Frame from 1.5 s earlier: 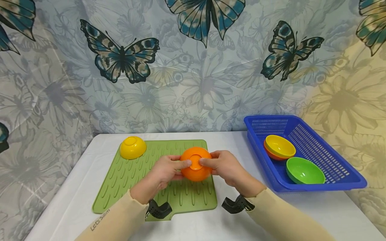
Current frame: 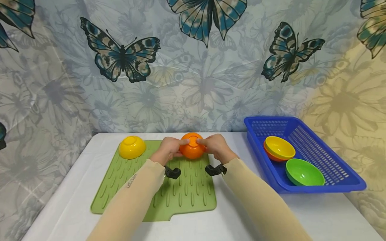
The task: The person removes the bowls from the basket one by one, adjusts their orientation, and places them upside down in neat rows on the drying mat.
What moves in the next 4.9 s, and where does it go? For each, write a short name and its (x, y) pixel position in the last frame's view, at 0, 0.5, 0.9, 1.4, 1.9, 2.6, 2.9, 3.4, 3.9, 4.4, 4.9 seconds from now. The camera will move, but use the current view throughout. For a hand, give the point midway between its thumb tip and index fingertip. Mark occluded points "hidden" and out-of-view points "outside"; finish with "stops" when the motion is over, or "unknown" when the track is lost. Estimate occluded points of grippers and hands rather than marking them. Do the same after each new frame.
right hand: (205, 142) (205, 141) (206, 142) (207, 141) (206, 141) (205, 143) (205, 143) (208, 134) (231, 120) (293, 124) (323, 142)

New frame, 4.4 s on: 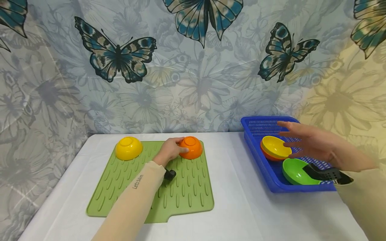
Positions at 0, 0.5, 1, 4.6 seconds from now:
green plastic bowl: (300, 173) (300, 173) (300, 173) (297, 159)
right hand: (289, 124) (318, 141) (317, 151) (309, 153)

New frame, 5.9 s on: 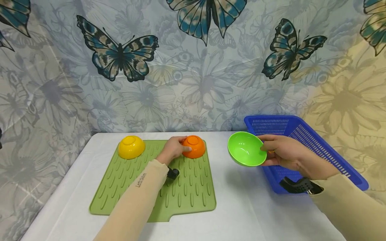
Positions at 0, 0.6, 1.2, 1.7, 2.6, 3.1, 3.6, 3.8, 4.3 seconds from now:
green plastic bowl: (247, 149) (233, 154) (219, 161) (206, 163) (197, 169) (194, 168) (192, 165) (194, 165) (199, 175)
left hand: (194, 143) (192, 140) (194, 145) (192, 156) (187, 161) (186, 161) (189, 165) (194, 171) (199, 190)
right hand: (263, 144) (250, 147) (235, 153) (223, 156) (214, 160) (223, 153) (224, 158) (225, 156) (220, 158)

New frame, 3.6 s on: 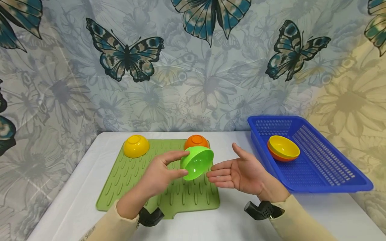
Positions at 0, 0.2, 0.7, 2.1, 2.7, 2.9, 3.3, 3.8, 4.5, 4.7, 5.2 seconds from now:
green plastic bowl: (197, 163) (199, 164) (203, 173) (200, 164) (197, 165) (193, 162) (179, 153) (167, 154) (163, 157) stops
left hand: (194, 163) (198, 170) (203, 188) (197, 159) (195, 162) (192, 161) (179, 152) (165, 150) (162, 153) stops
right hand: (228, 156) (229, 155) (224, 157) (212, 159) (207, 161) (204, 159) (190, 150) (177, 149) (175, 152) stops

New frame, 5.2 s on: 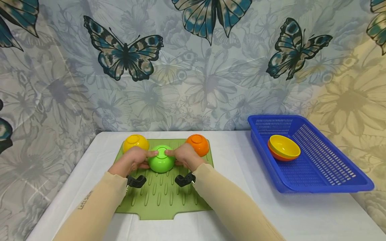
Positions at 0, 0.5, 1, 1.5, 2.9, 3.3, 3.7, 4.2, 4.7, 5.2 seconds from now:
right hand: (175, 154) (173, 155) (174, 156) (176, 159) (203, 148) (255, 121) (304, 110) (305, 131) (297, 140) (297, 148)

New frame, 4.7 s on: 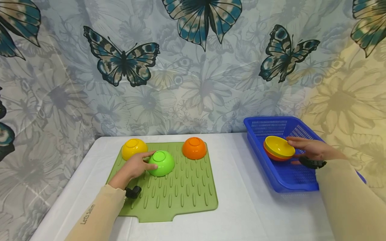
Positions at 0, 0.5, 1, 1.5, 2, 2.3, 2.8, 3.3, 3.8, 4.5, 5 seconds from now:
yellow plastic bowl: (280, 147) (280, 147) (280, 147) (280, 147) (280, 148) (280, 148) (281, 146) (284, 144) (286, 141) (277, 134) (254, 137)
right hand: (291, 140) (291, 148) unknown

